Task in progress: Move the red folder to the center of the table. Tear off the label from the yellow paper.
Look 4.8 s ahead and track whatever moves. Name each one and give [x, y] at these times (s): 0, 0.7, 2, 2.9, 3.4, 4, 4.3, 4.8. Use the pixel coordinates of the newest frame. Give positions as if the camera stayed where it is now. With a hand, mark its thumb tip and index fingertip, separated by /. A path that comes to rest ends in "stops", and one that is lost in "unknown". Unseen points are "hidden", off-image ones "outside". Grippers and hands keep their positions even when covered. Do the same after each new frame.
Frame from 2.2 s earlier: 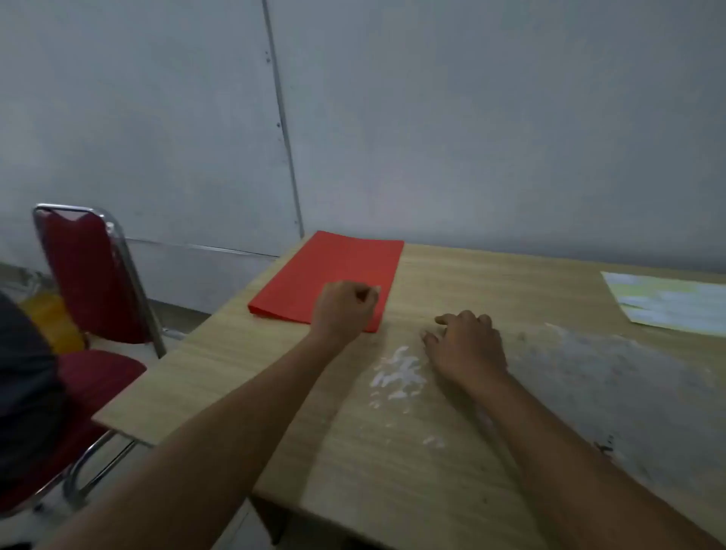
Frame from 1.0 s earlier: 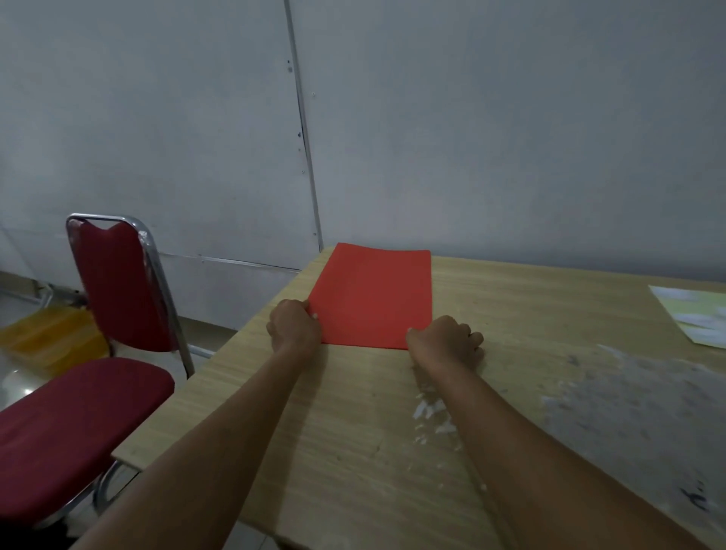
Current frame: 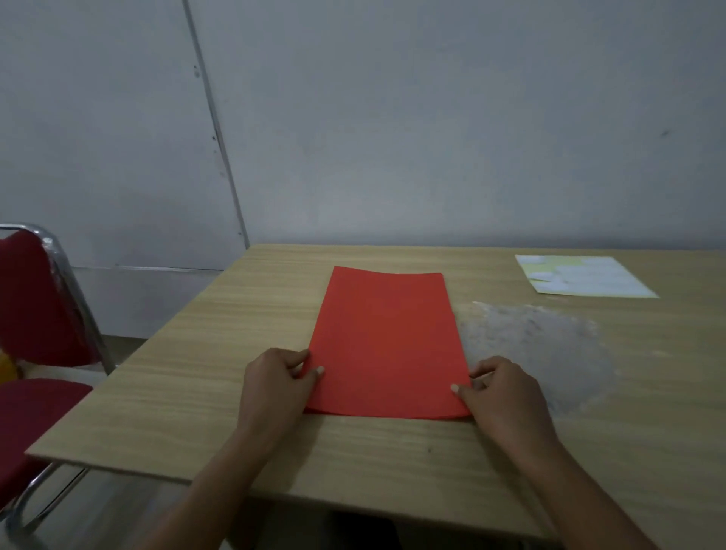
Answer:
yellow label sheet: [583, 276] [583, 276] [583, 276] [573, 282] [565, 301] [560, 333] stops
white sticker label: [551, 287] [551, 287] [551, 287] [553, 287] [537, 311] [531, 351] [532, 354] [522, 353]
left hand: [319, 366]/[305, 347] [327, 374]/[312, 355] [513, 331]/[503, 308] [556, 305]/[536, 286] [536, 331]/[519, 308] [530, 372]/[511, 346] [534, 366]/[510, 358] [544, 365]/[503, 337]
right hand: [450, 383]/[469, 376] [462, 398]/[482, 390] [552, 333]/[566, 308] [585, 307]/[603, 292] [576, 337]/[592, 317] [577, 382]/[592, 357] [575, 375]/[589, 359] [545, 350]/[552, 336]

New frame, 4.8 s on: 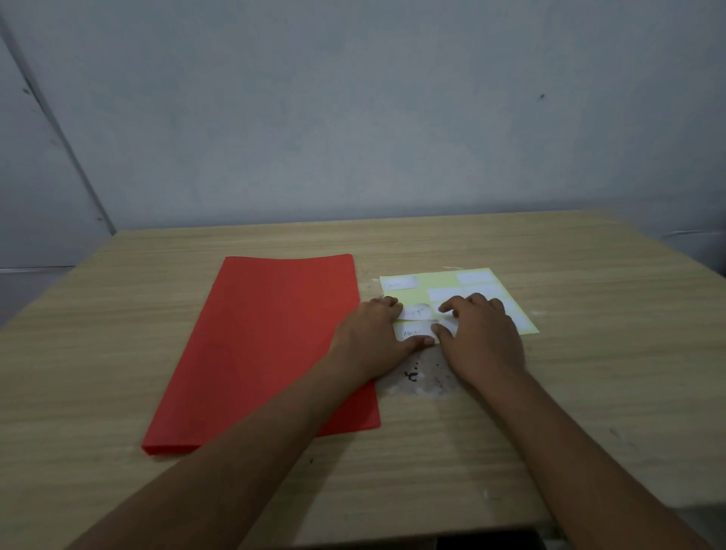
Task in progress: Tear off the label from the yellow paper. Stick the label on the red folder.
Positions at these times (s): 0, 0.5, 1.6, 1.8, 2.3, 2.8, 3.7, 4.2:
white sticker label: [414, 330] [414, 330] [415, 330] [415, 331] [426, 321] [382, 277] [322, 262] [320, 263]
left hand: [433, 341]/[398, 313] [434, 342]/[400, 307] [433, 341]/[397, 312] [433, 340]/[397, 311] [435, 343]/[398, 309] [380, 270]/[364, 290] [313, 261]/[306, 257] [314, 263]/[307, 260]
right hand: [435, 324]/[443, 309] [435, 319]/[437, 320] [436, 325]/[439, 327] [438, 324]/[439, 325] [452, 322]/[451, 325] [407, 276]/[404, 280] [343, 254]/[344, 259] [343, 256]/[343, 262]

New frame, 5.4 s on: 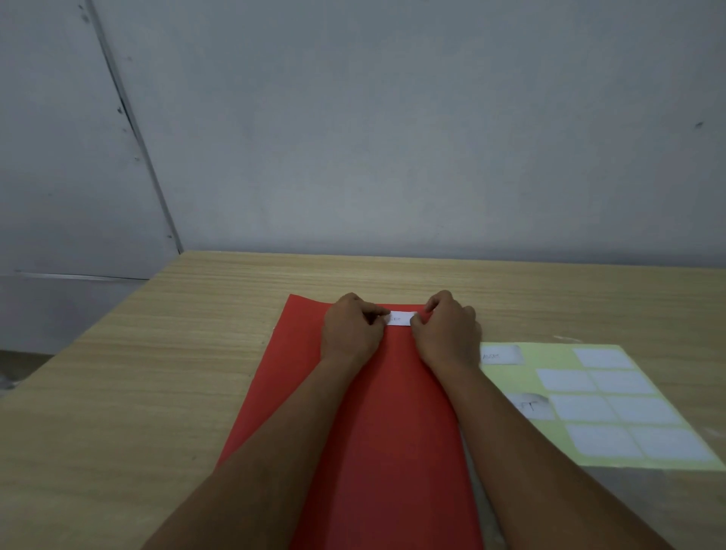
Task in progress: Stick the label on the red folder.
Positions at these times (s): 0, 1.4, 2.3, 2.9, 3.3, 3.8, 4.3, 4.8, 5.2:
left hand: [386, 314]/[387, 309] [370, 318]/[359, 334] [371, 324]/[375, 313] [375, 321]/[380, 311] [373, 326]/[379, 313] [375, 321]/[365, 330] [371, 325]/[378, 307] [371, 318]/[366, 318] [381, 334]/[386, 327]
right hand: [422, 312]/[426, 313] [408, 328]/[413, 311] [415, 331]/[421, 319] [411, 331]/[411, 307] [411, 333]/[406, 311] [412, 335]/[412, 327] [413, 333]/[410, 309] [415, 334]/[418, 311] [407, 330]/[418, 334]

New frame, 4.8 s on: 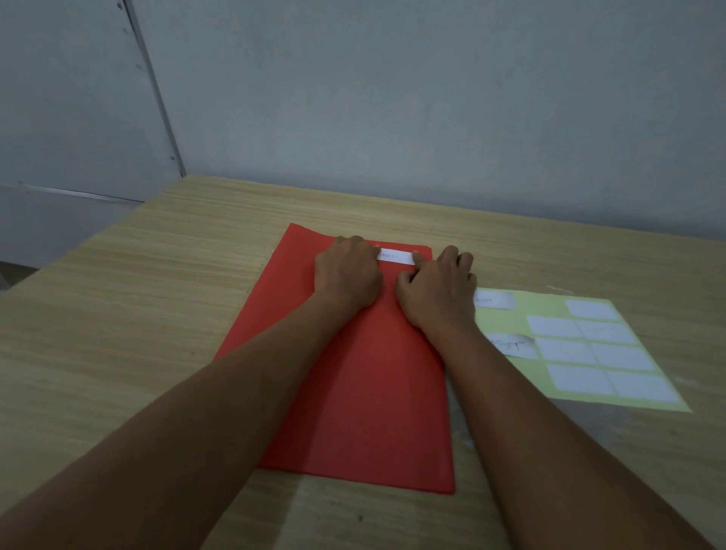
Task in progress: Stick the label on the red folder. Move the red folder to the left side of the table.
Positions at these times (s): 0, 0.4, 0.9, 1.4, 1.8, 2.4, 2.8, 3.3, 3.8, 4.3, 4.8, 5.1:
red folder: [346, 340] [346, 340] [346, 340] [346, 340] [342, 340] [332, 342] [289, 303] [251, 251] [246, 242] stops
white sticker label: [396, 256] [400, 257] [399, 256] [398, 259] [397, 266] [384, 265] [337, 234] [299, 200] [296, 193] [298, 195] stops
left hand: [372, 252]/[366, 254] [380, 268]/[386, 265] [367, 264]/[373, 254] [339, 282]/[351, 275] [333, 315]/[304, 293] [295, 315]/[249, 308] [251, 281]/[210, 278] [219, 233]/[184, 232] [215, 225]/[181, 222] [216, 222]/[181, 212] [285, 279]/[273, 263] [328, 318]/[322, 290]
right hand: [413, 270]/[419, 251] [406, 266]/[416, 274] [412, 269]/[421, 268] [427, 308]/[432, 300] [395, 352]/[446, 336] [387, 366]/[418, 352] [338, 317]/[372, 309] [299, 254]/[326, 249] [296, 247]/[321, 241] [291, 250]/[310, 240] [306, 285]/[327, 263] [345, 316]/[367, 287]

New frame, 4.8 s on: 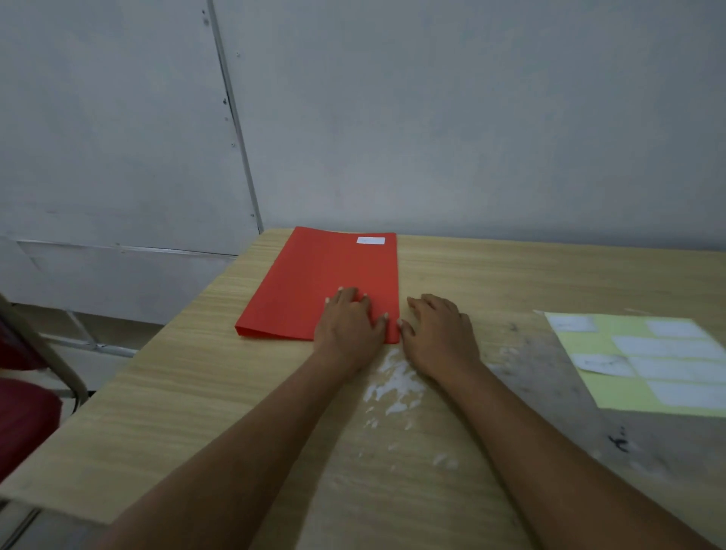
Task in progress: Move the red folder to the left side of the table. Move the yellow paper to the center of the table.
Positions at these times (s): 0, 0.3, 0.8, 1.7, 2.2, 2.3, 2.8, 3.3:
yellow label sheet: [651, 362] [651, 362] [651, 362] [625, 346] [616, 316] [612, 311] [606, 285] [609, 280]
left hand: [383, 314]/[365, 301] [431, 347]/[416, 323] [454, 361]/[435, 329] [627, 380]/[598, 346] [606, 336]/[585, 313] [603, 326]/[582, 305] [591, 289]/[578, 272] [592, 282]/[580, 263]
right hand: [402, 319]/[413, 299] [445, 345]/[455, 318] [478, 369]/[482, 336] [672, 379]/[685, 352] [649, 338]/[666, 315] [643, 329]/[661, 307] [625, 293]/[645, 276] [629, 285]/[645, 269]

